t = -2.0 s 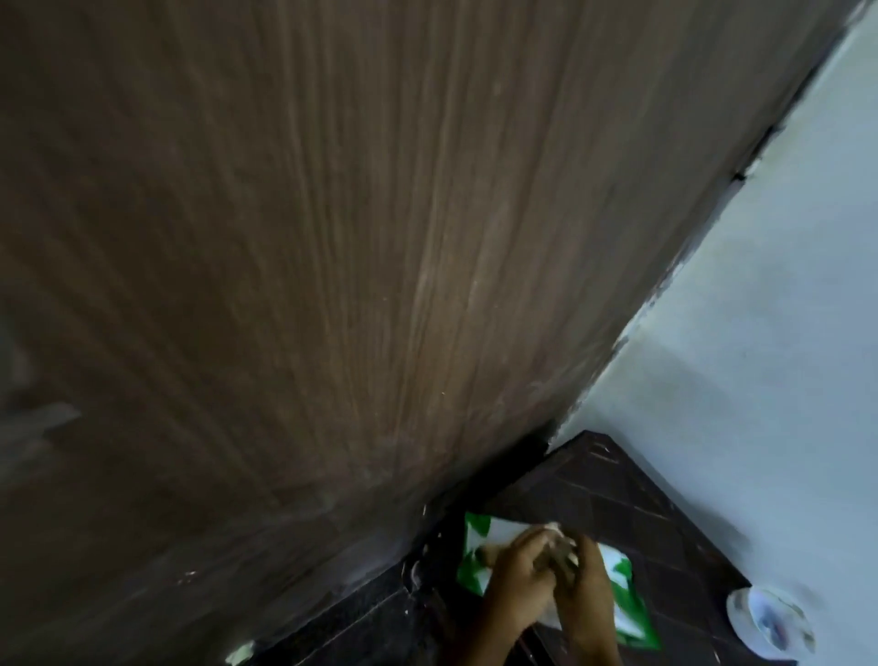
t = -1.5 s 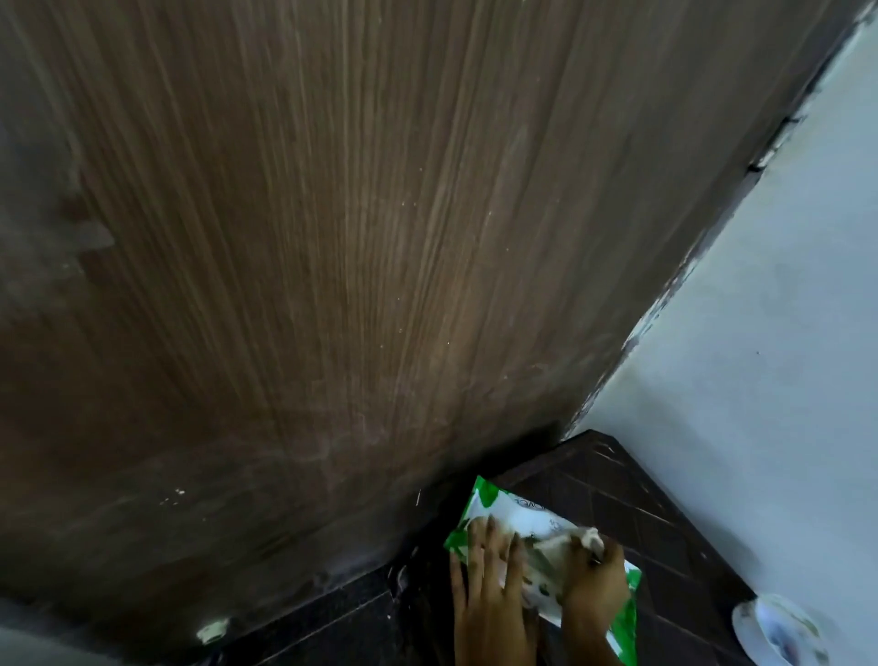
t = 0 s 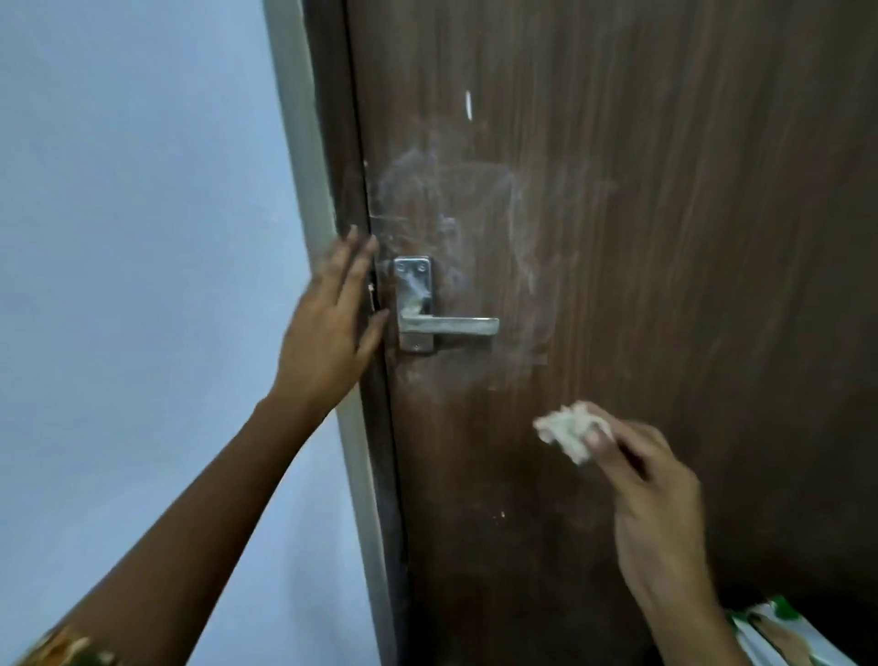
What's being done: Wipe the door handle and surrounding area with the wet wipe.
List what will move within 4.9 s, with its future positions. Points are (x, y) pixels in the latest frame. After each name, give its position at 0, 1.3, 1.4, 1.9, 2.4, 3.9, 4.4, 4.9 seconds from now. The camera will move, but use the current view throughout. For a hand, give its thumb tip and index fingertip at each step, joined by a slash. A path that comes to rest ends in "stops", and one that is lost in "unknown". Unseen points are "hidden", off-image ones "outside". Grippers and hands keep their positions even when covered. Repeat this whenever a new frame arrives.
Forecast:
white wet wipe: (569, 430) (471, 326) (432, 325) (429, 325) (421, 320) (404, 297) (414, 266) (383, 309)
left hand: (382, 307)/(365, 241) (408, 331)/(408, 306) (407, 322)/(405, 303) (405, 314)/(399, 297) (370, 279)/(311, 210) (325, 252)/(277, 202) stops
right hand: (590, 427)/(597, 407) (490, 326)/(477, 311) (444, 325)/(436, 311) (447, 325)/(436, 309) (437, 313)/(413, 303) (425, 308)/(412, 298) (422, 257)/(417, 255) (392, 333)/(389, 328)

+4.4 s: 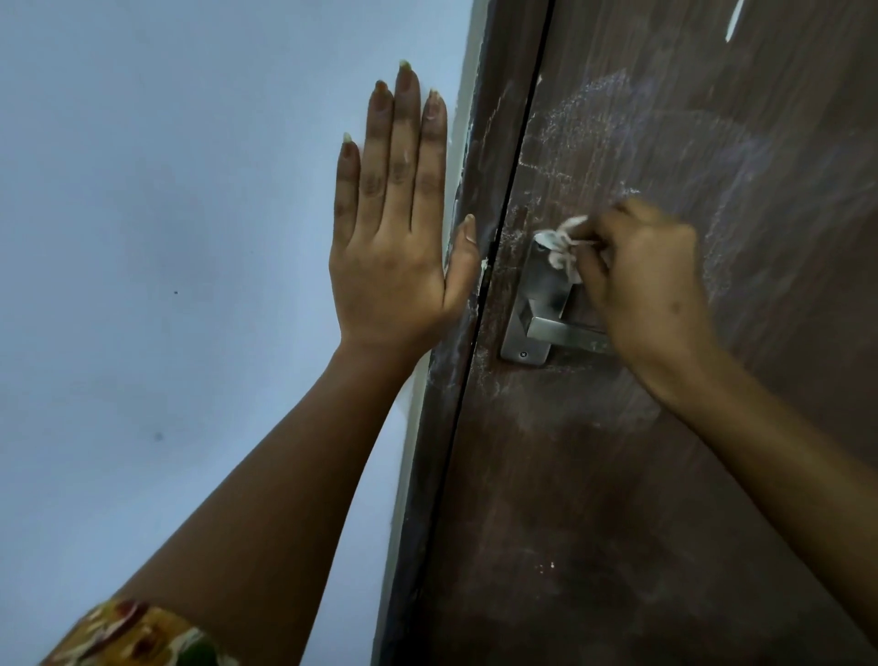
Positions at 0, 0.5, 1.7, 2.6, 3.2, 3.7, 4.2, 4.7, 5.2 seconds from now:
white wet wipe: (562, 247) (507, 299) (519, 362) (525, 353) (562, 324) (582, 280) (567, 240) (549, 238) (527, 276)
right hand: (583, 237)/(570, 232) (523, 337)/(501, 325) (556, 377)/(551, 345) (534, 350)/(552, 334) (542, 348)/(542, 334) (578, 308)/(583, 282) (587, 285)/(585, 242) (587, 261)/(567, 210) (508, 334)/(517, 306)

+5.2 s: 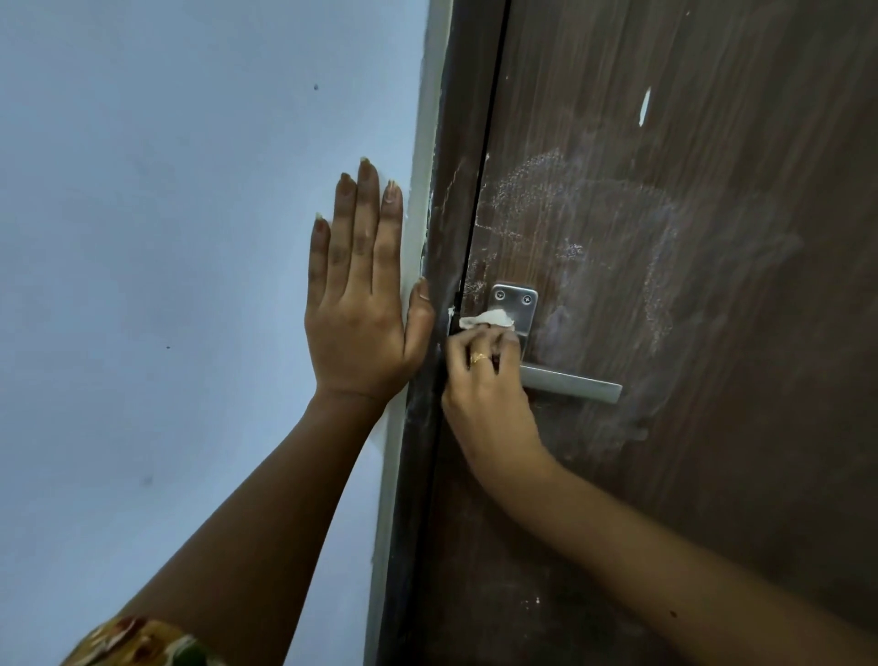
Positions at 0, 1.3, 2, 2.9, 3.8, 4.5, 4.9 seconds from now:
white wet wipe: (488, 321) (495, 394) (448, 427) (424, 382) (435, 344) (437, 287) (433, 347)
right hand: (472, 376)/(482, 348) (499, 404)/(499, 390) (441, 479)/(450, 429) (421, 440)/(427, 387) (406, 411)/(423, 349) (407, 348)/(434, 293) (416, 404)/(421, 349)

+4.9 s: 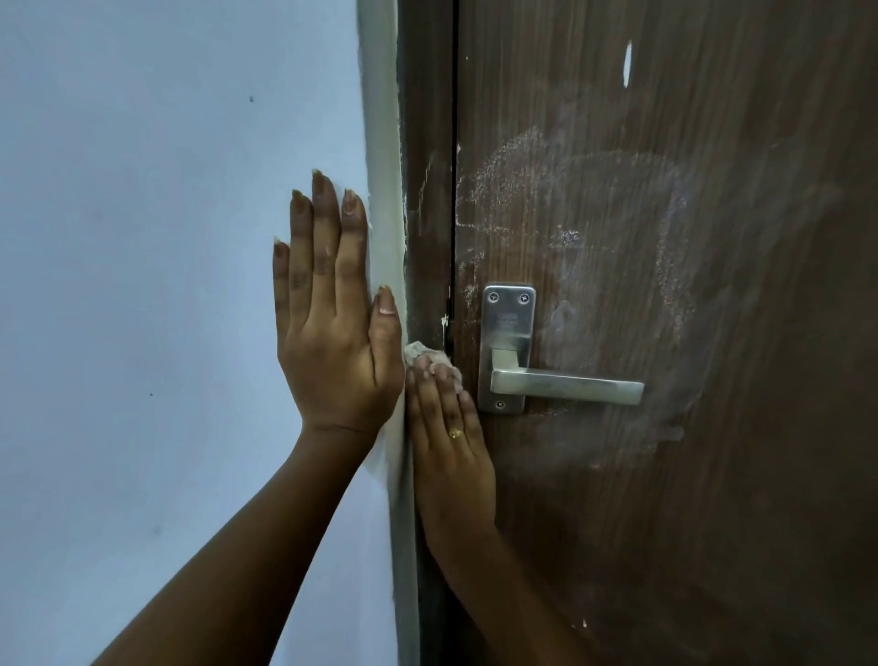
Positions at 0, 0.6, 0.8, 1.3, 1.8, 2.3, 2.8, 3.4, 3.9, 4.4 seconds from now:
white wet wipe: (432, 361) (421, 199) (421, 293) (416, 277) (408, 279) (485, 121) (452, 231) (469, 383) (480, 420) (458, 418)
right hand: (421, 424)/(419, 364) (413, 271)/(412, 221) (417, 325)/(413, 322) (418, 328)/(408, 304) (403, 322)/(407, 315) (502, 156)/(491, 148) (473, 257)/(467, 256) (455, 425)/(455, 395) (495, 472)/(471, 424) (463, 481)/(452, 423)

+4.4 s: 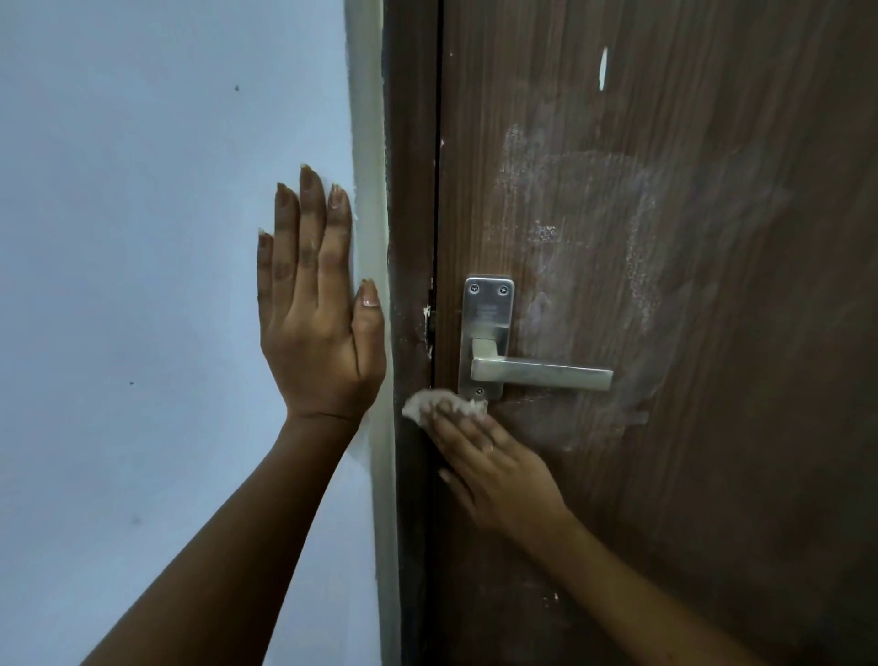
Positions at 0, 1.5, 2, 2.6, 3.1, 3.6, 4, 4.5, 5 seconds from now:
white wet wipe: (439, 405) (475, 438) (550, 427) (616, 388) (570, 274) (543, 296) (636, 272) (615, 371) (691, 389)
left hand: (357, 273)/(326, 191) (358, 270)/(311, 188) (364, 268)/(308, 188) (364, 270)/(313, 186) (364, 271)/(315, 184) (364, 270)/(314, 186) (364, 269)/(313, 183) (365, 273)/(311, 192) (366, 275)/(308, 197)
right hand: (444, 465)/(433, 410) (451, 498)/(463, 436) (515, 484)/(529, 426) (578, 438)/(590, 385) (548, 340)/(554, 280) (516, 361)/(522, 303) (595, 341)/(617, 275) (598, 441)/(591, 376) (668, 444)/(673, 383)

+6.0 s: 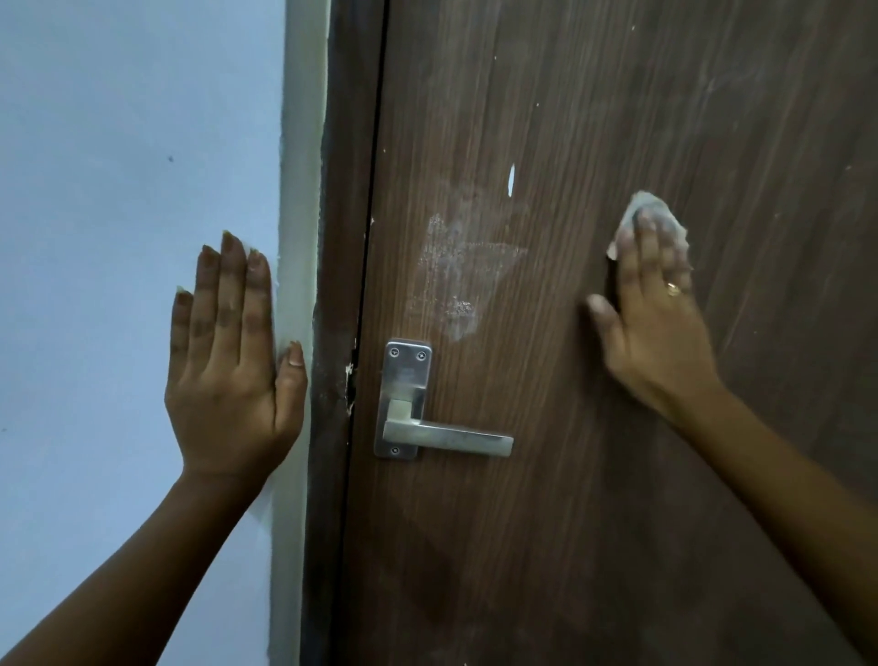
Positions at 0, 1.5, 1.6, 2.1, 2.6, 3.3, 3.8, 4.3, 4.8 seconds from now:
white wet wipe: (649, 225) (468, 342) (490, 334) (464, 303) (522, 227) (371, 269) (353, 194) (348, 249) (337, 474)
right hand: (592, 289)/(629, 224) (486, 402)/(461, 348) (512, 383)/(486, 333) (488, 351)/(458, 305) (527, 294)/(510, 234) (386, 339)/(363, 279) (329, 272)/(330, 199) (301, 313)/(327, 242) (311, 538)/(318, 467)

